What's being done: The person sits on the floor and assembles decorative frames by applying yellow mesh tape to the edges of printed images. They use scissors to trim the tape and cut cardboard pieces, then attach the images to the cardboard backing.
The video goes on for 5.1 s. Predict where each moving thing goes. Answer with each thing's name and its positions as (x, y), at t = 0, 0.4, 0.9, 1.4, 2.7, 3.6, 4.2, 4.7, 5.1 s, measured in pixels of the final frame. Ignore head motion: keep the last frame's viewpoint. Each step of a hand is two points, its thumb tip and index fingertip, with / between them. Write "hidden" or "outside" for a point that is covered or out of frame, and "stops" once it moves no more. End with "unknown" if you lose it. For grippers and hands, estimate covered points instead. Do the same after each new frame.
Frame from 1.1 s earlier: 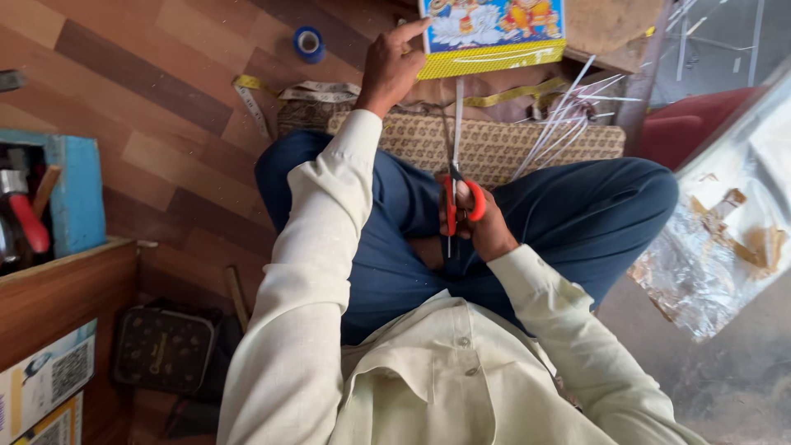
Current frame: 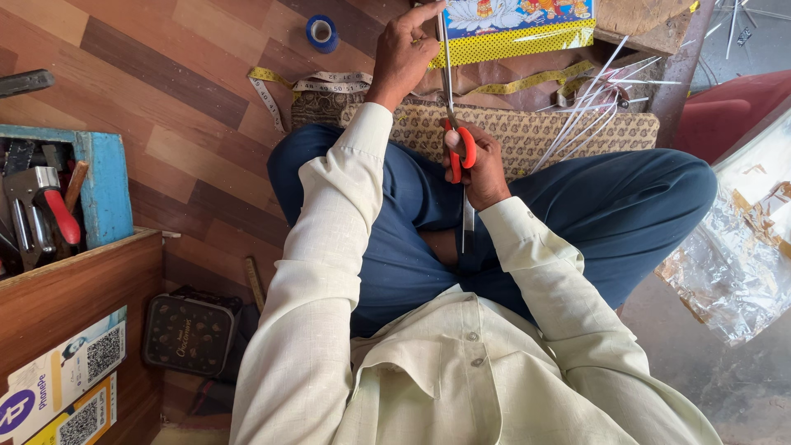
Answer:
orange-handled scissors: (457, 140) (456, 141) (464, 140) (481, 167) (568, 181) stops
colorful deity picture board with yellow tape edge: (517, 20) (517, 22) (517, 20) (518, 17) (618, 87) (569, 218) (521, 216) (556, 249) (545, 236)
left hand: (429, 45)/(440, 4) (434, 41)/(441, 4) (431, 40)/(441, 1) (426, 37)/(438, 2) (572, 56)/outside (544, 166)/(569, 139) (506, 191)/(511, 177) (498, 194)/(502, 184) (491, 193)/(496, 188)
right hand: (449, 132)/(442, 125) (445, 134)/(443, 122) (452, 134)/(446, 123) (471, 185)/(486, 151) (630, 194)/(637, 170) (549, 184)/(658, 136) (572, 240)/(621, 212) (542, 203)/(606, 153) (522, 209)/(606, 142)

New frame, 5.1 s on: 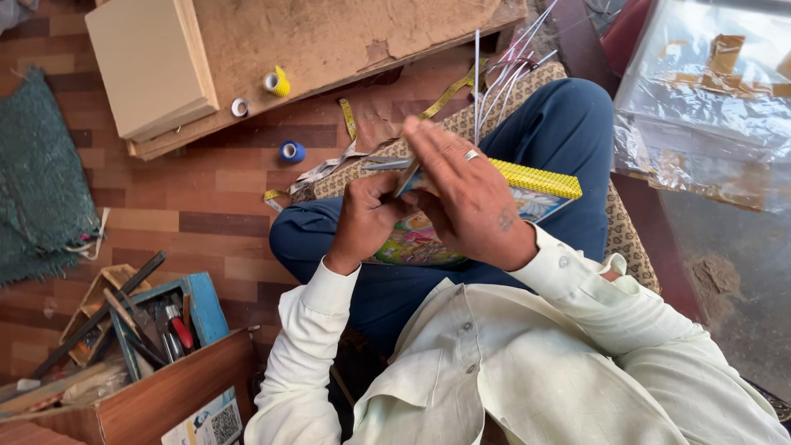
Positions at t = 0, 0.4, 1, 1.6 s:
colorful deity picture board with yellow tape edge: (460, 210) (464, 216) (429, 214) (427, 210)
left hand: (415, 199)/(418, 194) (408, 207)/(409, 197) (385, 207)/(384, 197) (377, 205)/(378, 194)
right hand: (414, 199)/(415, 128) (425, 195)/(413, 153) (507, 186)/(498, 152) (398, 184)/(378, 152)

